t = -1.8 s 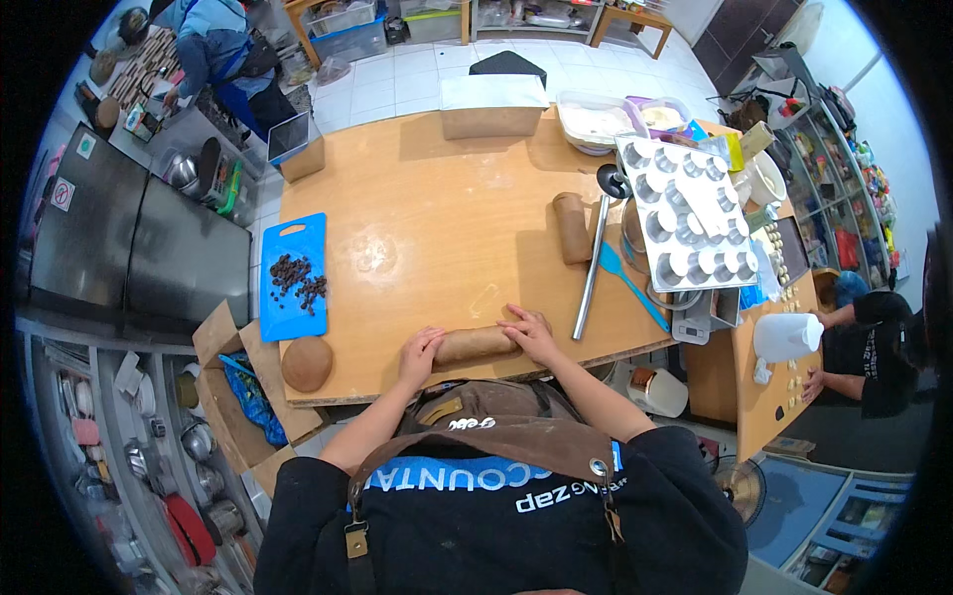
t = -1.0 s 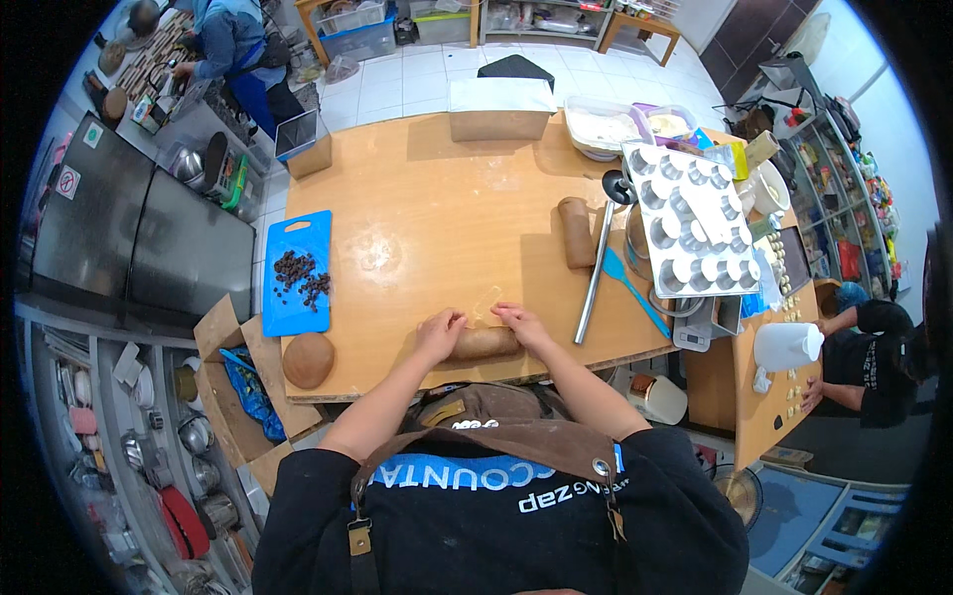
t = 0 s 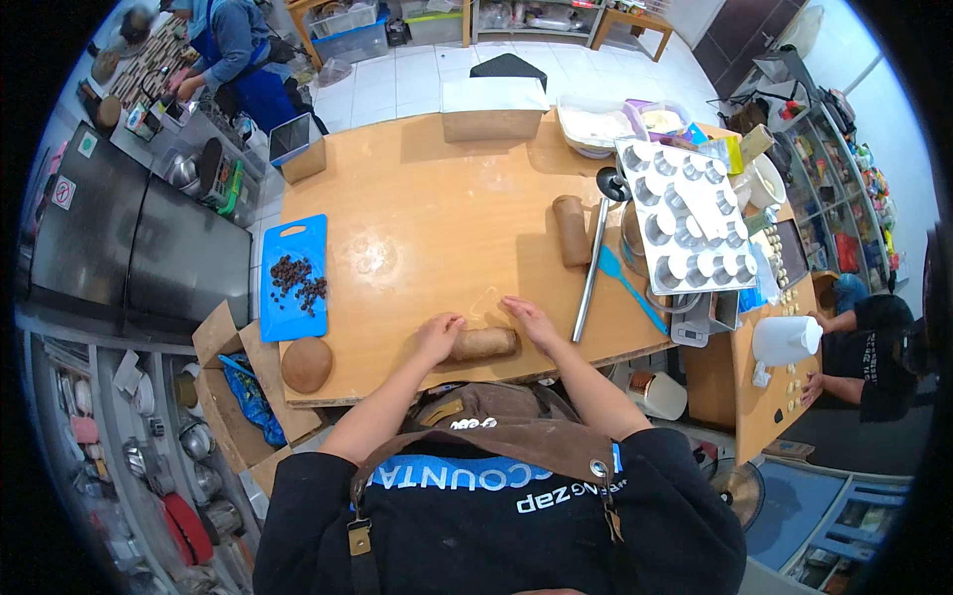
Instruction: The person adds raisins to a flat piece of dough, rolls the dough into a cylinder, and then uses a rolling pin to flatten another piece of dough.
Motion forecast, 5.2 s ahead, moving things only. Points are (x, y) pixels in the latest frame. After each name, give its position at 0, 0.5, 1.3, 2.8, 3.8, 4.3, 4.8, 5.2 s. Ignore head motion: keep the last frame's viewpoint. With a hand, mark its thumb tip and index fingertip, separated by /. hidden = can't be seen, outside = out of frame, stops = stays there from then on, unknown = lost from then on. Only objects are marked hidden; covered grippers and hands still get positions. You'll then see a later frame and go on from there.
brown rolled dough log: (479, 344) (477, 343) (476, 342) (473, 342) (470, 319) (467, 308) stops
left hand: (463, 322)/(460, 322) (441, 326)/(440, 318) (435, 345)/(430, 338) (449, 331)/(446, 330) (468, 342)/(463, 305) (467, 331)/(457, 290) (439, 306)/(435, 311) (429, 299)/(420, 306)
right hand: (506, 310)/(497, 303) (516, 313)/(511, 297) (518, 337)/(521, 328) (500, 338)/(497, 318) (484, 341)/(477, 300) (485, 329)/(484, 287) (483, 318)/(507, 293) (506, 307)/(519, 294)

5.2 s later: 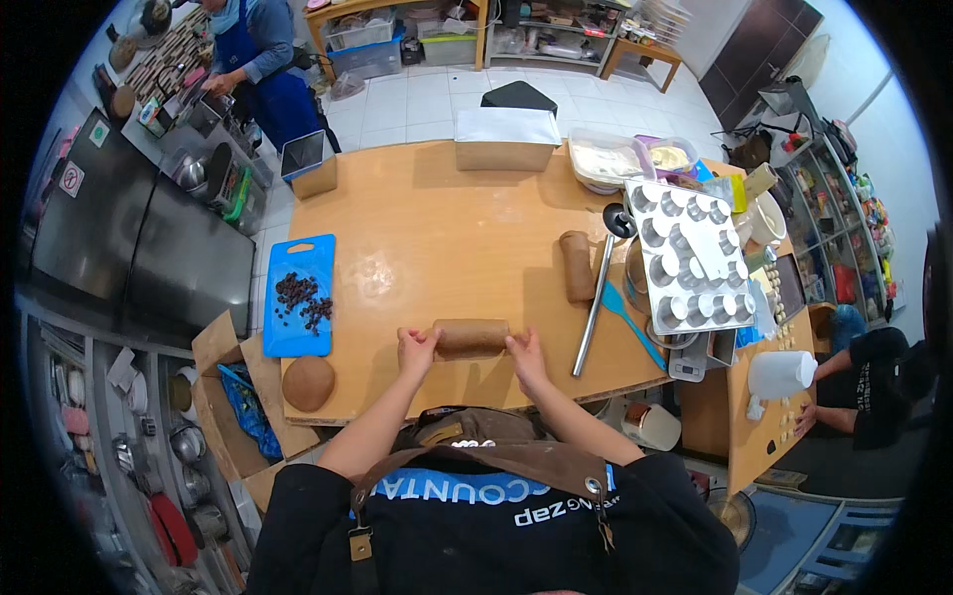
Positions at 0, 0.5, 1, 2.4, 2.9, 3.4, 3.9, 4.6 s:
brown rolled dough log: (471, 336) (472, 329) (470, 332) (516, 287) (539, 274) (537, 270) (544, 266) (543, 273)
left hand: (432, 326)/(422, 333) (443, 342)/(422, 308) (451, 354)/(452, 308) (521, 291)/(512, 254) (552, 276)/(544, 235) (552, 310)/(554, 281) (547, 304)/(559, 284) (554, 265)/(543, 237)
right hand: (508, 337)/(521, 326) (491, 346)/(528, 314) (481, 357)/(495, 308) (502, 310)/(533, 286) (512, 336)/(541, 306) (507, 341)/(527, 313) (511, 339)/(532, 317) (526, 312)/(532, 309)

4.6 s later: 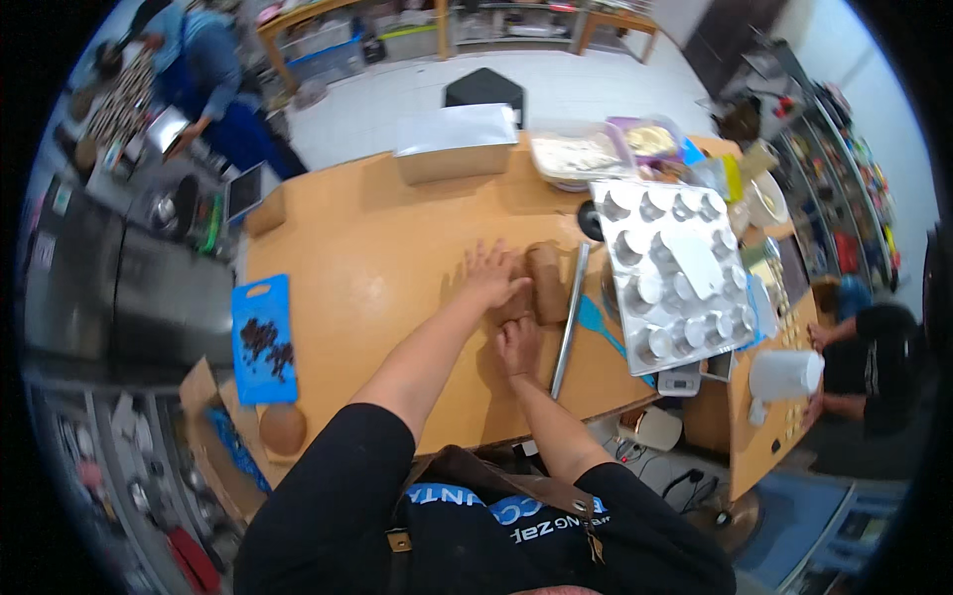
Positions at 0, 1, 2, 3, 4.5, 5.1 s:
brown dough piece: (283, 428) (292, 424) (252, 412) (404, 348) (418, 363) (418, 363)
steel rolling pin: (572, 321) (572, 321) (572, 321) (567, 324) (405, 369) (409, 386)
left hand: (523, 281)/(510, 248) (289, 399)/(290, 390) (256, 410)/(232, 364) (403, 358)/(365, 343) (374, 338)/(360, 313) (383, 375)/(370, 346)
right hand: (498, 333)/(504, 329) (467, 371)/(479, 377) (513, 376)/(519, 380) (546, 359)/(561, 348) (451, 336)/(462, 311) (457, 366)/(470, 335)

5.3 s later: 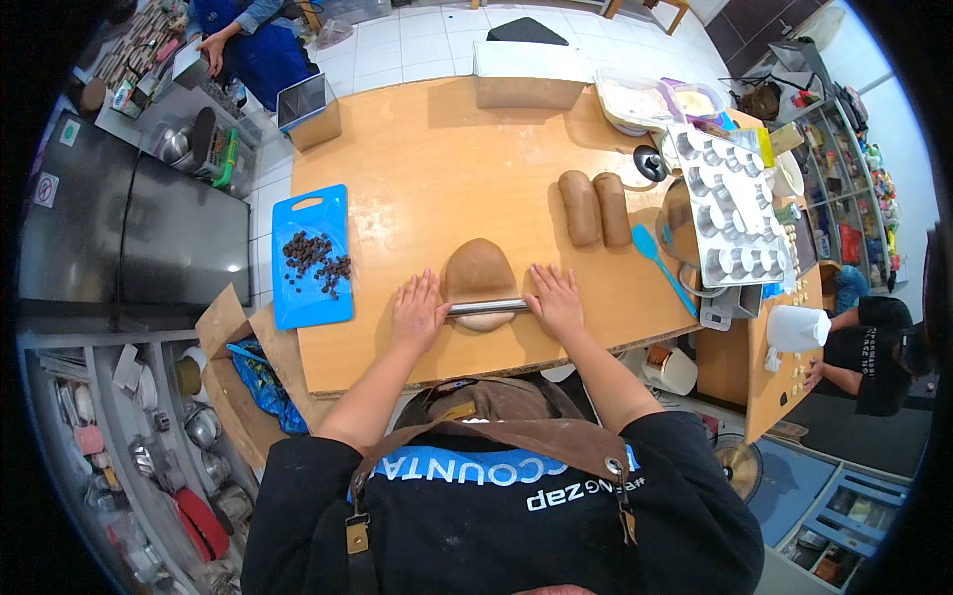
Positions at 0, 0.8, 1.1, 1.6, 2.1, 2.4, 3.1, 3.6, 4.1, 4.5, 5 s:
steel rolling pin: (487, 306) (486, 322) (490, 336) (491, 336) (476, 275) (469, 249) (473, 233) (469, 213) (469, 206) (465, 193) (477, 262)
left hand: (448, 306)/(434, 276) (439, 290)/(420, 259) (449, 326)/(435, 295) (449, 354)/(441, 320) (433, 275)/(422, 249) (424, 227)/(413, 204) (433, 236)/(423, 214) (425, 192)/(414, 173) (428, 204)/(417, 185) (424, 175)/(405, 152) (440, 299)/(424, 266)
right hand: (527, 296)/(536, 268) (527, 291)/(538, 258) (530, 325)/(536, 293) (542, 329)/(539, 315) (516, 265)/(524, 235) (507, 218)/(515, 188) (515, 219)/(517, 197) (504, 179)/(509, 157) (509, 194)/(513, 176) (500, 179)/(517, 185) (523, 290)/(530, 260)

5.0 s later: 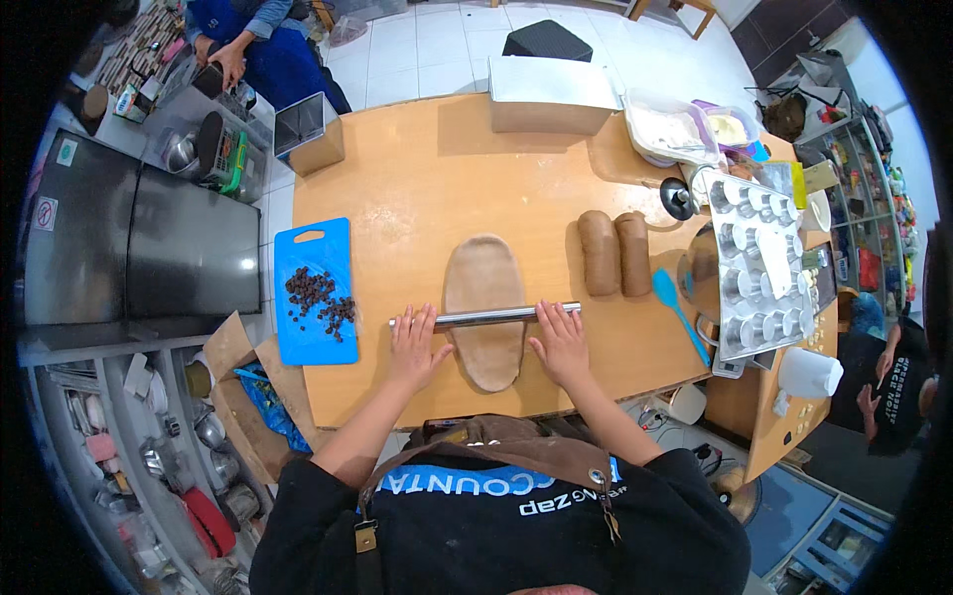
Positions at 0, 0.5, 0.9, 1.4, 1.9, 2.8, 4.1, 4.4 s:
steel rolling pin: (485, 315) (483, 315) (487, 332) (488, 329) (489, 356) (492, 367) (489, 317) (478, 320)
left hand: (448, 342)/(431, 308) (440, 304)/(421, 275) (447, 352)/(435, 318) (435, 294)/(413, 269) (447, 350)/(435, 318) (449, 336)/(433, 304) (531, 319)/(540, 284) (509, 326)/(521, 290)
right hand: (533, 337)/(542, 306) (518, 305)/(530, 272) (525, 327)/(537, 296) (519, 298)/(540, 263) (527, 343)/(541, 312) (532, 336)/(553, 304) (485, 396)/(503, 373) (475, 401)/(494, 376)

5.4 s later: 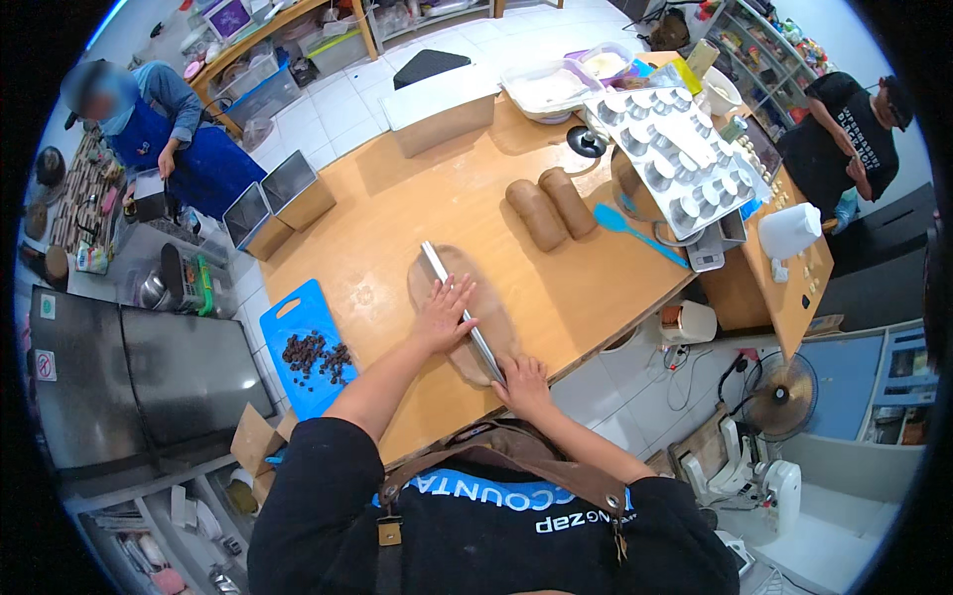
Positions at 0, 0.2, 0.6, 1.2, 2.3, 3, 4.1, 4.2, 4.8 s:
brown dough piece: (463, 315) (463, 315) (463, 315) (463, 315) (463, 315) (468, 320) (477, 400) (466, 382) (461, 315)
steel rolling pin: (466, 317) (479, 311) (487, 306) (528, 280) (533, 266) (546, 259) stops
right hand: (496, 386)/(502, 358) (517, 379)/(528, 350) (526, 382)/(530, 353) (571, 341)/(578, 331) (529, 303)/(532, 267) (452, 272)/(438, 249) (504, 290)/(478, 277) (500, 270)/(477, 255) (515, 354)/(503, 348)

